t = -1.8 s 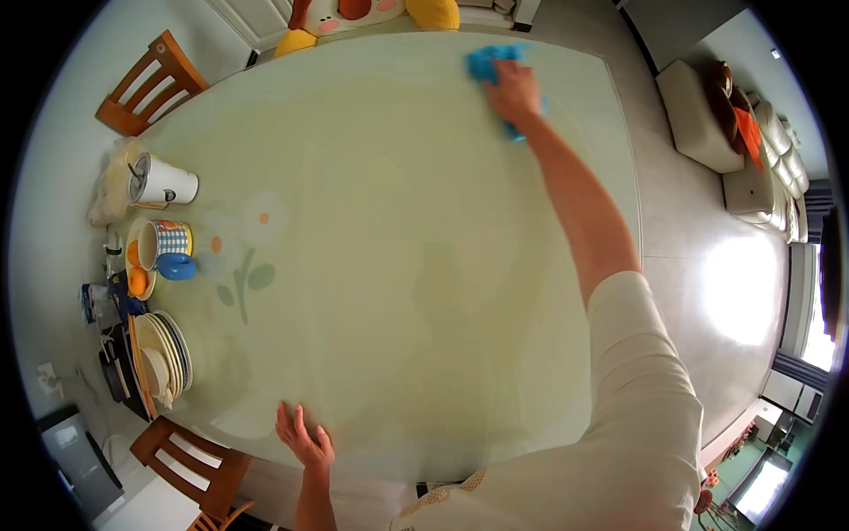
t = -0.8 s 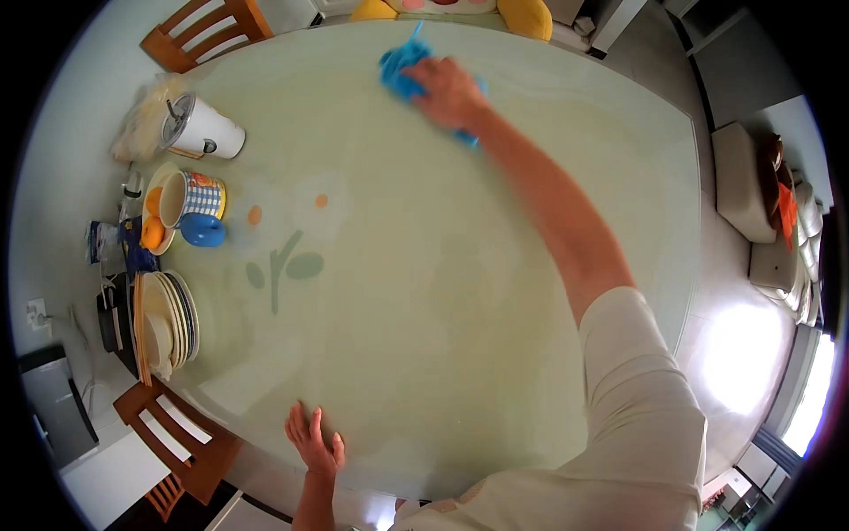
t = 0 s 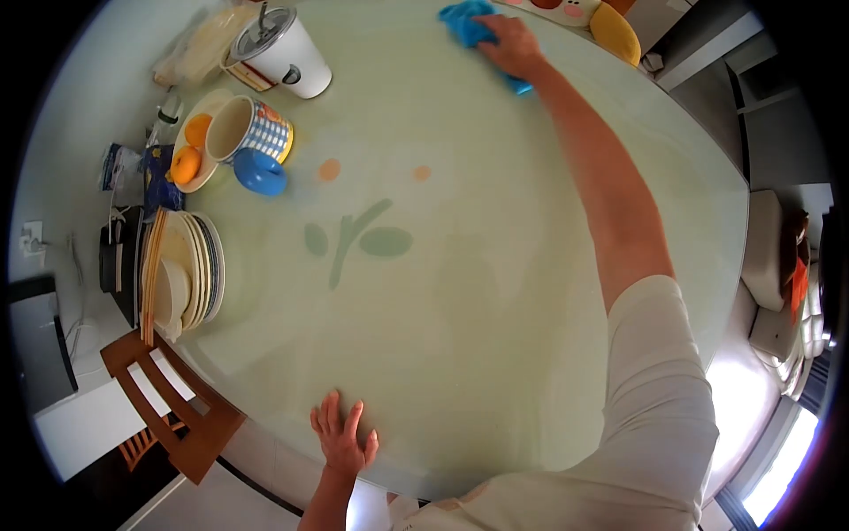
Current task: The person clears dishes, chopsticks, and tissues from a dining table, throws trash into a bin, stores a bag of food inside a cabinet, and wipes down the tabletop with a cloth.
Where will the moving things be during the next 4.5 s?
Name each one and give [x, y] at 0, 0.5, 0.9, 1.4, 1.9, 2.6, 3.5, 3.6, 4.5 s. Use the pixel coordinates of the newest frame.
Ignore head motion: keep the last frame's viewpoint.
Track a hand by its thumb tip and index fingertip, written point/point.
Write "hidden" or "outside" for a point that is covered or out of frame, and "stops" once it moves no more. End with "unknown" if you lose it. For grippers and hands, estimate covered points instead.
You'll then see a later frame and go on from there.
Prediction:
blue cleaning cloth: [475, 29] [533, 295] [608, 227] [692, 322] [492, 360] [352, 227] [224, 373] [230, 370] [448, 398]
left hand: [374, 433]/[358, 405] [371, 432]/[358, 405] [371, 432]/[358, 406] [369, 431]/[358, 407] [369, 431]/[359, 409] [367, 432]/[354, 408] [362, 433]/[346, 413] stops
right hand: [480, 43]/[474, 17] [566, 307]/[560, 278] [609, 259]/[614, 228] [688, 346]/[703, 321] [519, 377]/[505, 360] [375, 221]/[340, 188] [237, 364]/[217, 366] [242, 361]/[228, 366] [483, 403]/[452, 383]

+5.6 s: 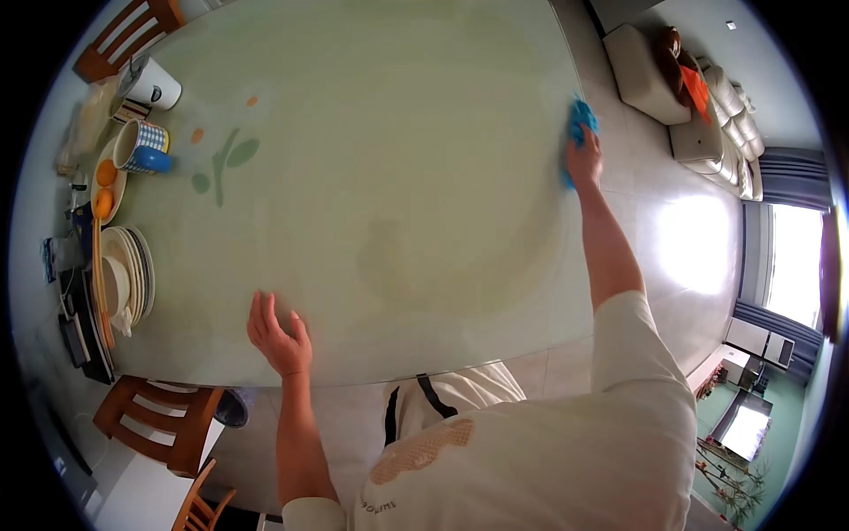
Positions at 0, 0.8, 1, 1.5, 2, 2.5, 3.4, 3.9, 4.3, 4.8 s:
blue cleaning cloth: [581, 127] [477, 7] [374, 0] [503, 2] outside [335, 19] [344, 3] outside outside [498, 26]
right hand: [572, 142]/[583, 123] [478, 15]/outside [383, 11]/outside [504, 7]/outside outside [355, 24]/[345, 11] [366, 13]/outside outside outside [517, 42]/[509, 21]

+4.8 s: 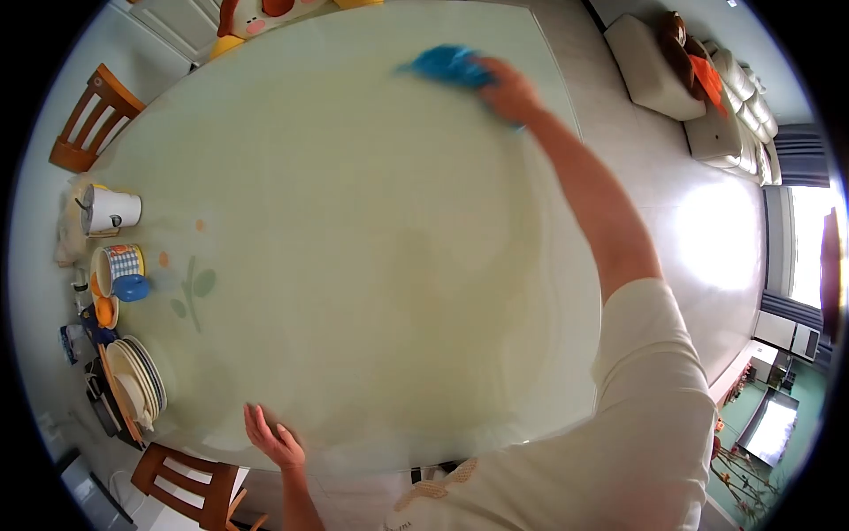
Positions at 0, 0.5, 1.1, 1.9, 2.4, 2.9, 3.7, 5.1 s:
blue cleaning cloth: [458, 68] [548, 126] [497, 382] [372, 329] [326, 246] [407, 234] [330, 241] [200, 374]
right hand: [485, 87]/[471, 58] [563, 156]/[564, 124] [513, 413]/[520, 395] [406, 366]/[400, 339] [347, 281]/[329, 256] [408, 236]/[409, 184] [341, 264]/[320, 242] [212, 376]/[200, 389]

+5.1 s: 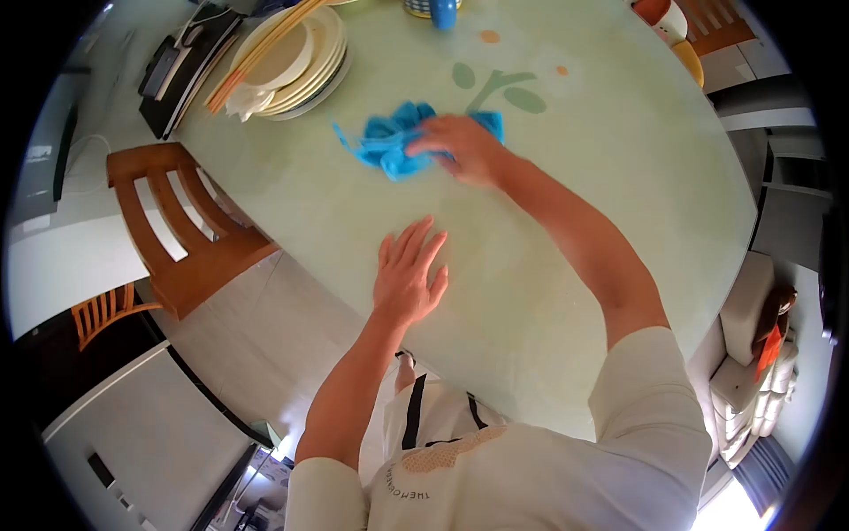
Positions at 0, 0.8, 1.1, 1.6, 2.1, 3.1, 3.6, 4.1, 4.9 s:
blue cleaning cloth: [409, 139] [287, 189] [451, 168] [674, 273] [652, 291] [637, 313] [637, 313] [637, 313] [609, 220]
round gray trash bin with liner: [241, 254] [241, 254] [241, 254] [241, 254] [241, 254] [244, 241] [259, 271] [311, 337] [369, 368]
left hand: [438, 270]/[441, 235] [376, 404]/[378, 394] [362, 407]/[366, 398] [374, 401]/[378, 392] [301, 362]/[301, 353] [251, 265]/[258, 265] [261, 300]/[263, 296] [292, 366]/[291, 359] [342, 403]/[338, 396]
right hand: [438, 158]/[412, 152] [289, 227]/[266, 213] [457, 203]/[449, 172] [660, 296]/[677, 279] [615, 325]/[640, 313] [377, 292]/[384, 270] [410, 290]/[417, 266] [352, 305]/[353, 285] [604, 228]/[616, 208]

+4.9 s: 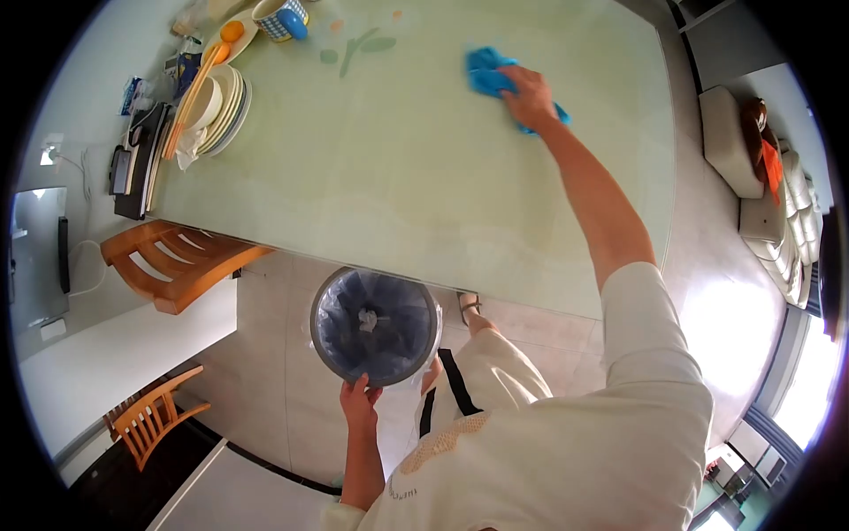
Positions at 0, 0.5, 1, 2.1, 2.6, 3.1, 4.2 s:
blue cleaning cloth: [499, 80] [367, 292] [466, 177] [544, 206] [354, 229] [233, 205] [360, 132]
round gray trash bin with liner: [374, 325] [388, 345] [394, 332] [370, 340] [319, 337] [304, 313] [326, 311]
left hand: [365, 376]/[361, 372] [375, 380]/[370, 374] [380, 379]/[377, 374] [362, 383]/[358, 374] [329, 378]/[327, 371] [323, 361]/[322, 358] [331, 362]/[330, 358]
right hand: [503, 91]/[499, 69] [395, 300]/[369, 290] [484, 202]/[470, 182] [545, 224]/[555, 198] [388, 242]/[363, 223] [253, 213]/[228, 198] [382, 155]/[365, 138]

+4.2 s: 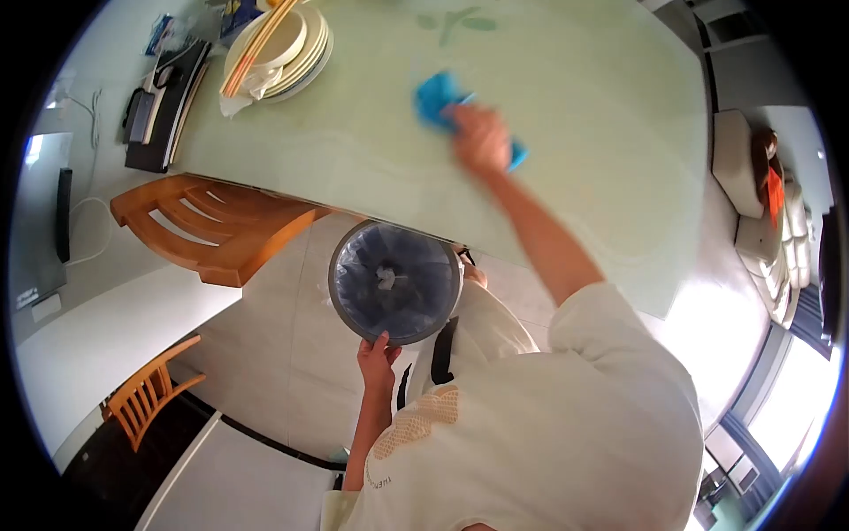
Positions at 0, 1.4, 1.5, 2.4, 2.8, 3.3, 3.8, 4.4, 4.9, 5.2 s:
blue cleaning cloth: [447, 108] [680, 217] [666, 203] [631, 335] [704, 291] [722, 203] [732, 124] [665, 33] [654, 74] [670, 98]
round gray trash bin with liner: [395, 281] [509, 314] [508, 313] [558, 348] [574, 346] [603, 334] [646, 259] [680, 164] [691, 149] [701, 141]
left hand: [385, 333]/[381, 330] [495, 357]/[486, 351] [495, 353]/[486, 346] [551, 389]/[543, 385] [578, 385]/[570, 384] [617, 363]/[610, 362] [664, 288]/[658, 290] [704, 184]/[702, 186] [717, 159]/[714, 162] [725, 144]/[722, 146]
right hand: [466, 134]/[452, 114] [679, 232]/[685, 216] [664, 222]/[670, 207] [656, 338]/[641, 336] [722, 285]/[717, 289] [734, 196]/[721, 200] [737, 119]/[727, 119] [679, 24]/[661, 22] [690, 62]/[664, 46] [629, 9]/[618, 10]

